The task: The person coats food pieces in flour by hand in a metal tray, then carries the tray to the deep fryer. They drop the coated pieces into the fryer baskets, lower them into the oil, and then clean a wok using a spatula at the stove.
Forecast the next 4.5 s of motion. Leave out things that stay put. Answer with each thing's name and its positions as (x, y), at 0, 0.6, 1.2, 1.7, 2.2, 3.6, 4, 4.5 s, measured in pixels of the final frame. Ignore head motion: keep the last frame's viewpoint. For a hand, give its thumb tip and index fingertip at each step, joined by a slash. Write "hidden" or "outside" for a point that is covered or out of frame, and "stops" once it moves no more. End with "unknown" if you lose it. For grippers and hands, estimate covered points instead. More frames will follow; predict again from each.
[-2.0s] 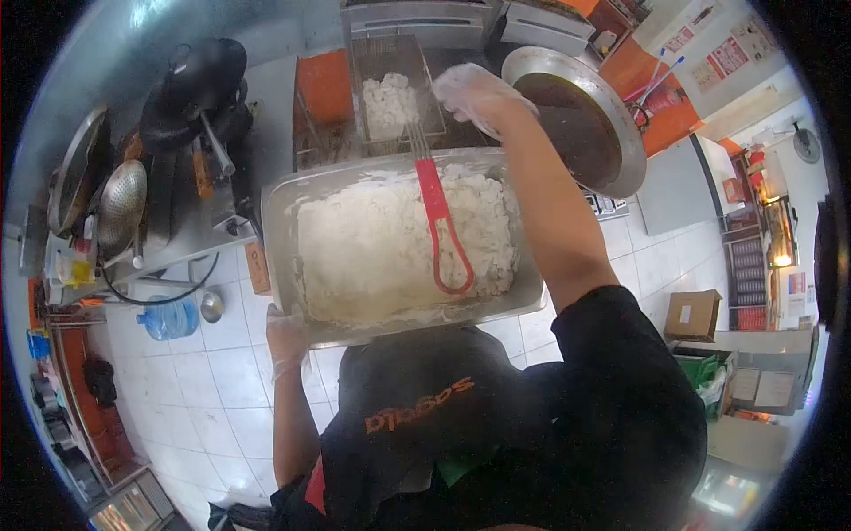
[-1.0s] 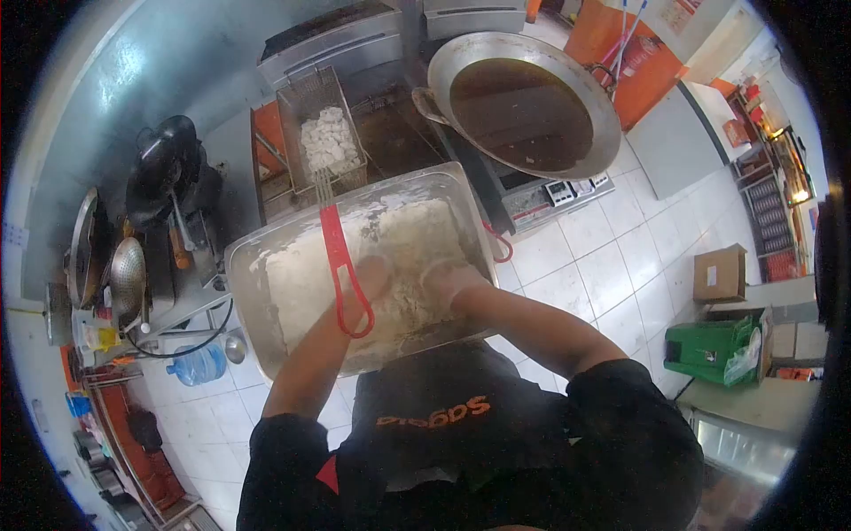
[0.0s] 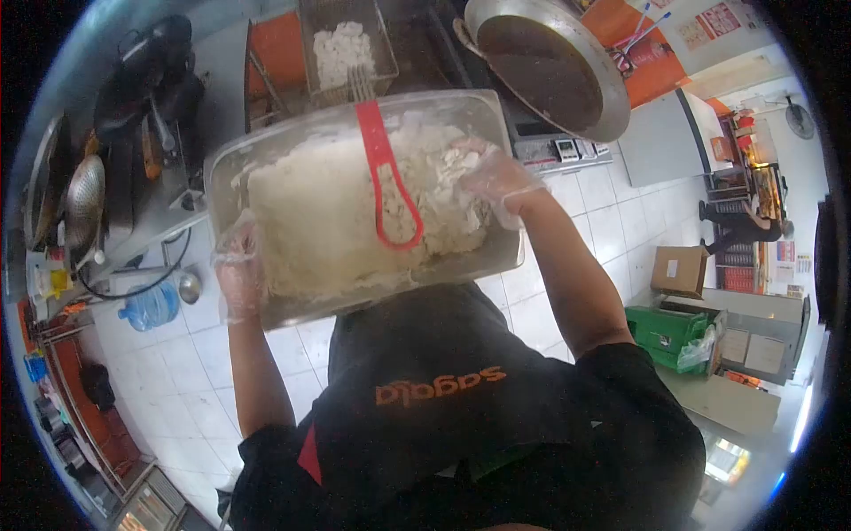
rectangular metal flour tray: (364, 206) (357, 203) (353, 189) (355, 189) (357, 185) (358, 184) (356, 188) (359, 191)
handful of floured food pieces: hidden hidden (452, 125) (342, 20) hidden hidden hidden hidden
left hand: (254, 238)/(250, 230) (224, 231)/(206, 214) (221, 225)/(204, 210) (222, 224)/(207, 206) stops
right hand: (459, 191)/(451, 161) (406, 231)/(399, 205) (454, 147)/(448, 138) (347, 2)/outside (400, 154)/(404, 150) (417, 145)/(417, 138) (462, 209)/(461, 197) (446, 199)/(436, 185)

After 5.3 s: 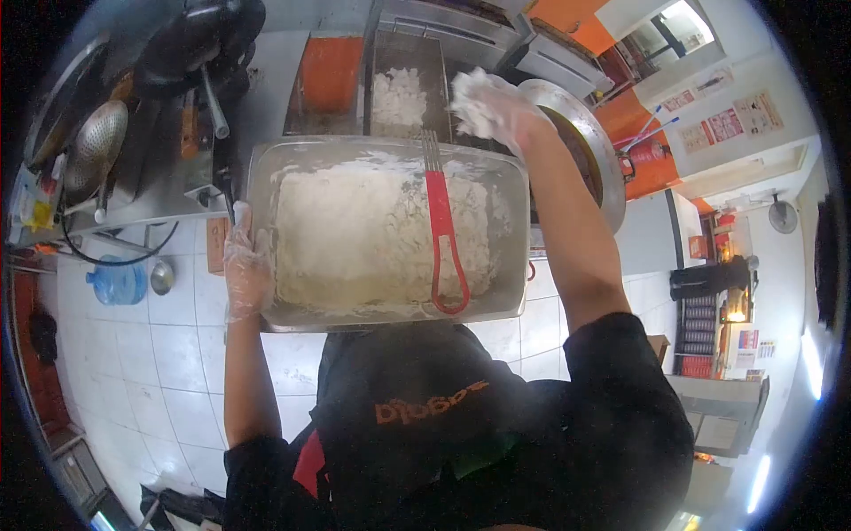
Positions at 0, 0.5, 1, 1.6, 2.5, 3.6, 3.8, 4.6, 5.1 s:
left hand: (264, 235)/(244, 209) (263, 233)/(244, 209) (262, 234)/(249, 207) (265, 237)/(250, 211) (266, 237)/(246, 208) (383, 248)/(379, 234) (390, 282)/(389, 273) (421, 237)/(418, 235) (416, 267)/(415, 267)
right hand: (469, 88)/(464, 87) (465, 189)/(469, 200) (447, 283)/(448, 273) (442, 257)/(439, 247) (445, 85)/(442, 73) (412, 256)/(413, 251) (457, 247)/(459, 251) (480, 238)/(479, 231) (460, 241)/(458, 229)

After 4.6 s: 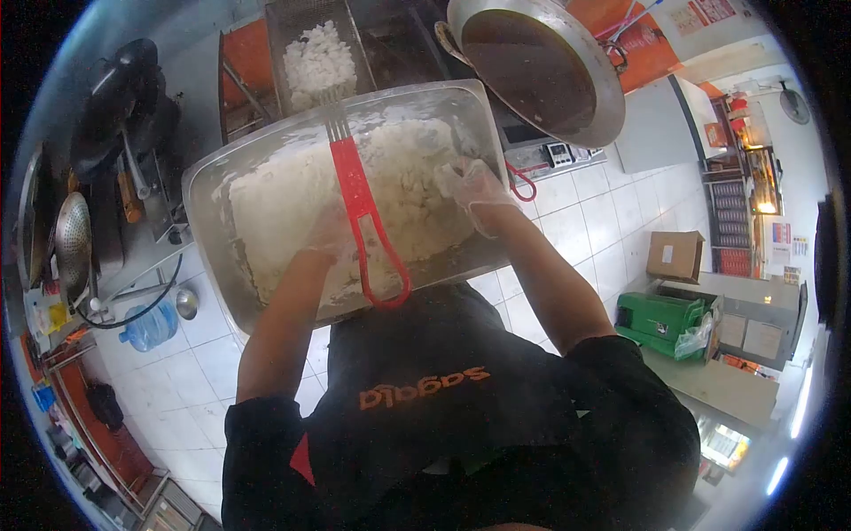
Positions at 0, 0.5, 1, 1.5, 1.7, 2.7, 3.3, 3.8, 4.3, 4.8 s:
left hand: (370, 209)/(370, 205) (387, 235)/(386, 233) (399, 254)/(400, 245) (388, 225)/(393, 217) (369, 195)/(377, 195) (388, 263)/(386, 257) (413, 269)/(409, 256) (362, 248)/(363, 239) (367, 186)/(369, 175) (375, 185)/(371, 176)
right hand: (441, 187)/(441, 178) (422, 195)/(419, 181) (420, 155)/(414, 146) (436, 204)/(431, 191) (432, 196)/(429, 188) (311, 37)/(313, 34) (410, 170)/(411, 162) (405, 178)/(410, 174) (420, 197)/(423, 182) (410, 217)/(404, 201)

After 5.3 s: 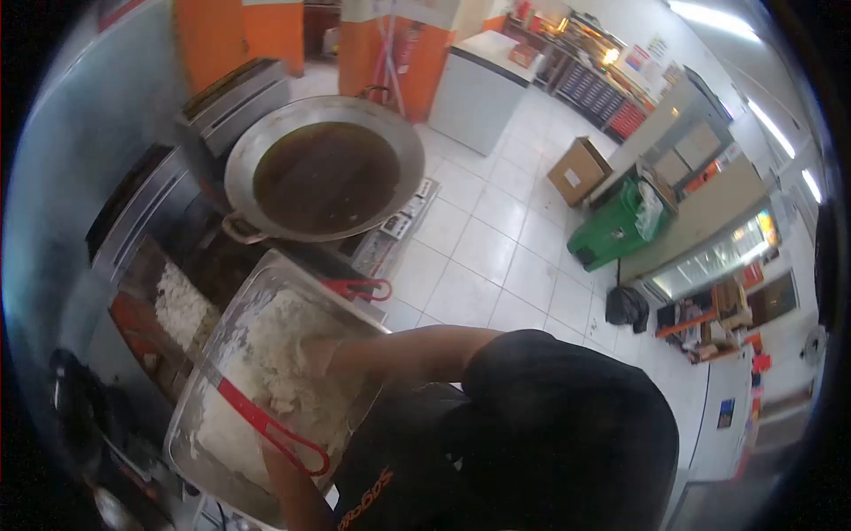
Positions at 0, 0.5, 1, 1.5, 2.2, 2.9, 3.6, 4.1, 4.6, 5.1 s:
handful of floured food pieces: hidden (295, 380) (215, 328) hidden hidden hidden hidden hidden hidden hidden
left hand: (264, 389)/(273, 378) (242, 398)/(260, 378) (259, 419)/(263, 408) (332, 388)/(322, 376) (338, 396)/(336, 394) (306, 400)/(307, 388) (258, 398)/(275, 383) (271, 414)/(271, 402) (331, 423)/(330, 425) (340, 416)/(334, 416)
right hand: (298, 381)/(296, 367) (281, 376)/(281, 371) (182, 342)/(192, 335) (247, 342)/(252, 338) (331, 343)/(326, 337) (334, 376)/(335, 368) (291, 392)/(286, 385) (297, 361)/(297, 354) (319, 363)/(309, 358) (331, 400)/(320, 390)

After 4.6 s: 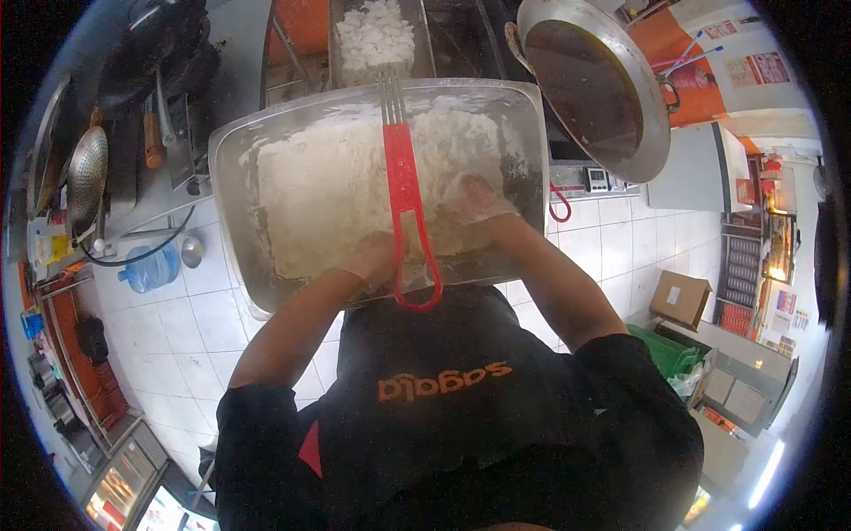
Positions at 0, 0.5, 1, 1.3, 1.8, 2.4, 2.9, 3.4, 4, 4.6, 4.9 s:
handful of floured food pieces: hidden hidden (429, 179) (426, 188) (458, 151) hidden hidden hidden hidden hidden hidden
left hand: (406, 255)/(399, 255) (418, 257)/(410, 251) (413, 197)/(414, 183) (417, 190)/(425, 194) (360, 188)/(374, 187) (357, 221)/(355, 210) (382, 171)/(378, 169) (334, 179)/(327, 174) (365, 206)/(367, 202) (348, 252)/(344, 247) (350, 258)/(351, 241)
right hand: (451, 201)/(445, 188) (435, 240)/(432, 222) (415, 186)/(419, 169) (411, 209)/(413, 179) (434, 154)/(436, 141) (440, 72)/(443, 77) (418, 184)/(419, 169) (389, 202)/(388, 199) (422, 204)/(416, 189) (440, 203)/(433, 188) (425, 215)/(429, 208)

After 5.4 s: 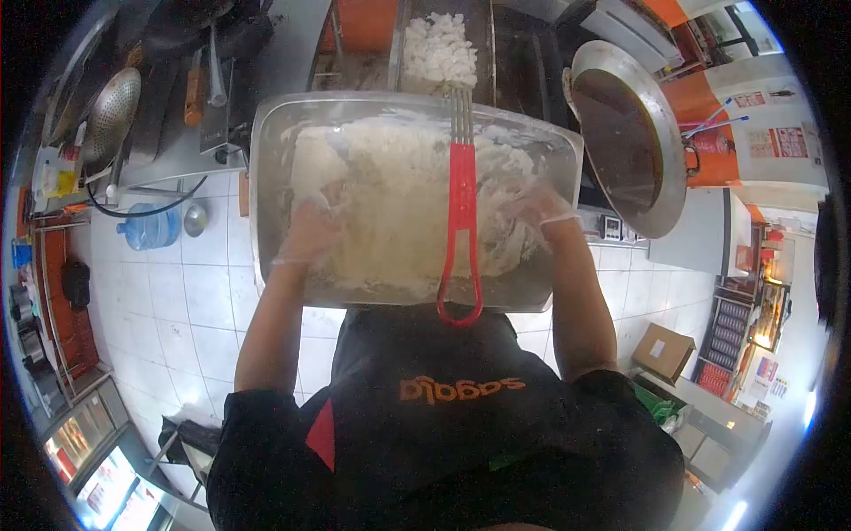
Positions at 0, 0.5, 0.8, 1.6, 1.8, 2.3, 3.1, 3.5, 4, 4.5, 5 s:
rectangular metal flour tray: (414, 202) (414, 202) (414, 202) (414, 202) (414, 202) (414, 202) (394, 201) (397, 205) (396, 377) outside outside
left hand: (347, 214)/(347, 195) (417, 187)/(422, 193) (444, 200)/(458, 204) (320, 235)/(351, 222) (346, 241)/(320, 205) (435, 210)/(401, 146) (318, 226)/(283, 154) (268, 275)/(257, 261) (393, 480)/(379, 466) outside outside
right hand: (497, 203)/(494, 191) (523, 88)/(515, 84) (456, 230)/(460, 215) (448, 187)/(455, 184) (450, 178)/(461, 173) (419, 176)/(417, 161) (460, 295)/(463, 271) (564, 258)/(569, 244) (640, 202)/(638, 182) (419, 448)/(410, 440) outside

